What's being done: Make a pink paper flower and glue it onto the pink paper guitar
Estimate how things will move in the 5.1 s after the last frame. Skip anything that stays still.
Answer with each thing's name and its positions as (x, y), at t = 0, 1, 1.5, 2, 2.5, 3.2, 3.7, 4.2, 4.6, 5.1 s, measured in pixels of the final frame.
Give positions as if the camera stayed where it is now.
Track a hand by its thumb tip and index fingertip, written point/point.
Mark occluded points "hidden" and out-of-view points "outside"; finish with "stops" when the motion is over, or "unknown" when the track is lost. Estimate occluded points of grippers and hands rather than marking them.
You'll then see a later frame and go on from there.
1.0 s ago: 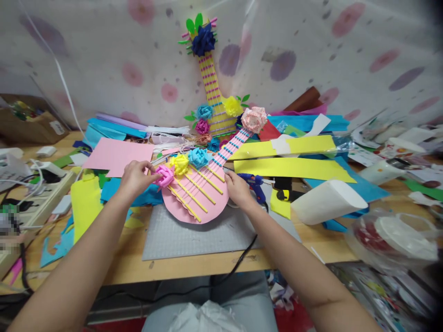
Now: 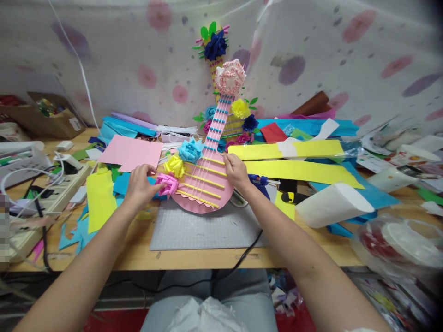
left hand: (163, 183)/(155, 174) (163, 183)/(156, 172) (167, 187)/(154, 174) (165, 189)/(154, 176) (159, 182)/(151, 171) (159, 169)/(152, 162) (164, 179)/(159, 163) (166, 178)/(158, 165) (168, 180)/(158, 165) (168, 182)/(157, 168)

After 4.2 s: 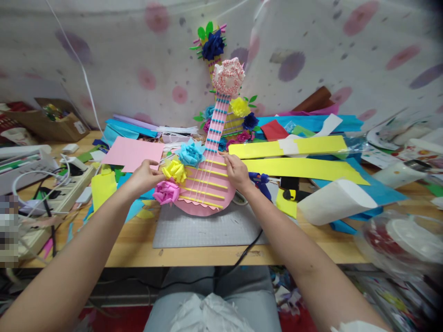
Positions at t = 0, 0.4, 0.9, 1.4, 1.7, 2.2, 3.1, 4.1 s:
left hand: (167, 178)/(159, 165) (169, 179)/(159, 165) (169, 181)/(158, 168) (165, 178)/(156, 168) (167, 174)/(161, 162) (180, 181)/(174, 160) (182, 180)/(169, 156) (179, 179)/(163, 152)

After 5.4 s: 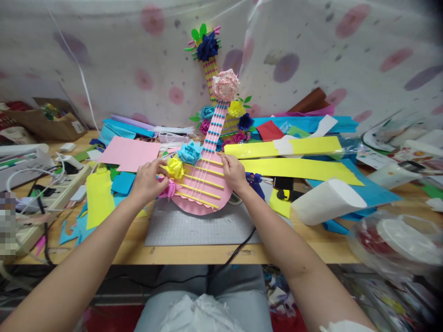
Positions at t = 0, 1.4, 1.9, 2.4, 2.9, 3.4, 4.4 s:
pink paper guitar with flowers: (205, 169) (206, 169) (205, 165) (198, 163) (200, 164) stops
left hand: (165, 178)/(168, 166) (168, 172)/(161, 161) (148, 162)/(141, 159) (157, 155)/(157, 154) (158, 156)/(159, 155) (167, 167)/(159, 157) (158, 190)/(147, 184)
right hand: (223, 158)/(217, 158) (225, 157)/(218, 157) (224, 153)/(218, 154) (216, 151)/(211, 152) (218, 151)/(212, 153) stops

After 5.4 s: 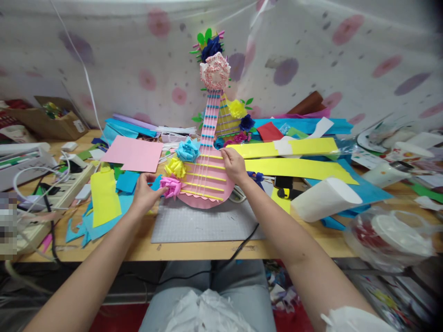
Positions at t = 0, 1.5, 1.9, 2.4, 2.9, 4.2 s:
left hand: (167, 186)/(154, 178) (167, 187)/(156, 179) (167, 187)/(159, 174) stops

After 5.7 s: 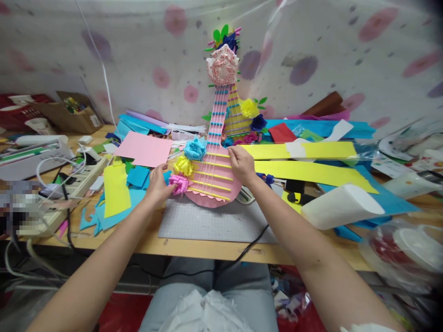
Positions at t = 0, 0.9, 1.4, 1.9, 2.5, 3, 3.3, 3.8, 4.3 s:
pink paper guitar with flowers: (213, 161) (211, 161) (216, 138) (213, 119) (201, 121) stops
left hand: (175, 184)/(170, 167) (166, 175)/(162, 159) (154, 168)/(146, 163) (164, 172)/(162, 167) (164, 170)/(162, 167) (166, 171)/(165, 168) (166, 172)/(166, 168) (173, 173)/(173, 169) (181, 177)/(182, 176)
right hand: (229, 149)/(225, 152) (228, 148)/(224, 150) (238, 130)/(231, 131) (229, 112)/(225, 114) (214, 115)/(211, 115) (227, 130)/(224, 124) (228, 156)/(223, 152) (228, 181)/(223, 179) (229, 182)/(225, 182)

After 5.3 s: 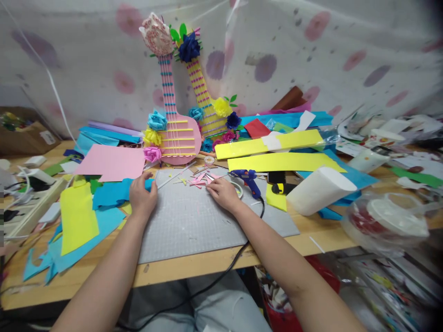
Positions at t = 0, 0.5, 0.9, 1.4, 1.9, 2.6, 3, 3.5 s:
folded blue paper strip: (120, 193) (127, 189) (131, 184) (128, 175) (170, 182) (136, 176) (118, 172) (121, 174)
left hand: (154, 182)/(152, 174) (136, 190)/(111, 183) (133, 190)/(118, 176) (122, 181)/(111, 175) (170, 188)/(157, 180) unknown
right hand: (208, 188)/(205, 188) (208, 187)/(205, 187) (207, 187)/(204, 187) (206, 186)/(203, 187) (198, 186)/(196, 177) (194, 191)/(195, 185) (194, 192)/(194, 198) (235, 153)/(230, 156)

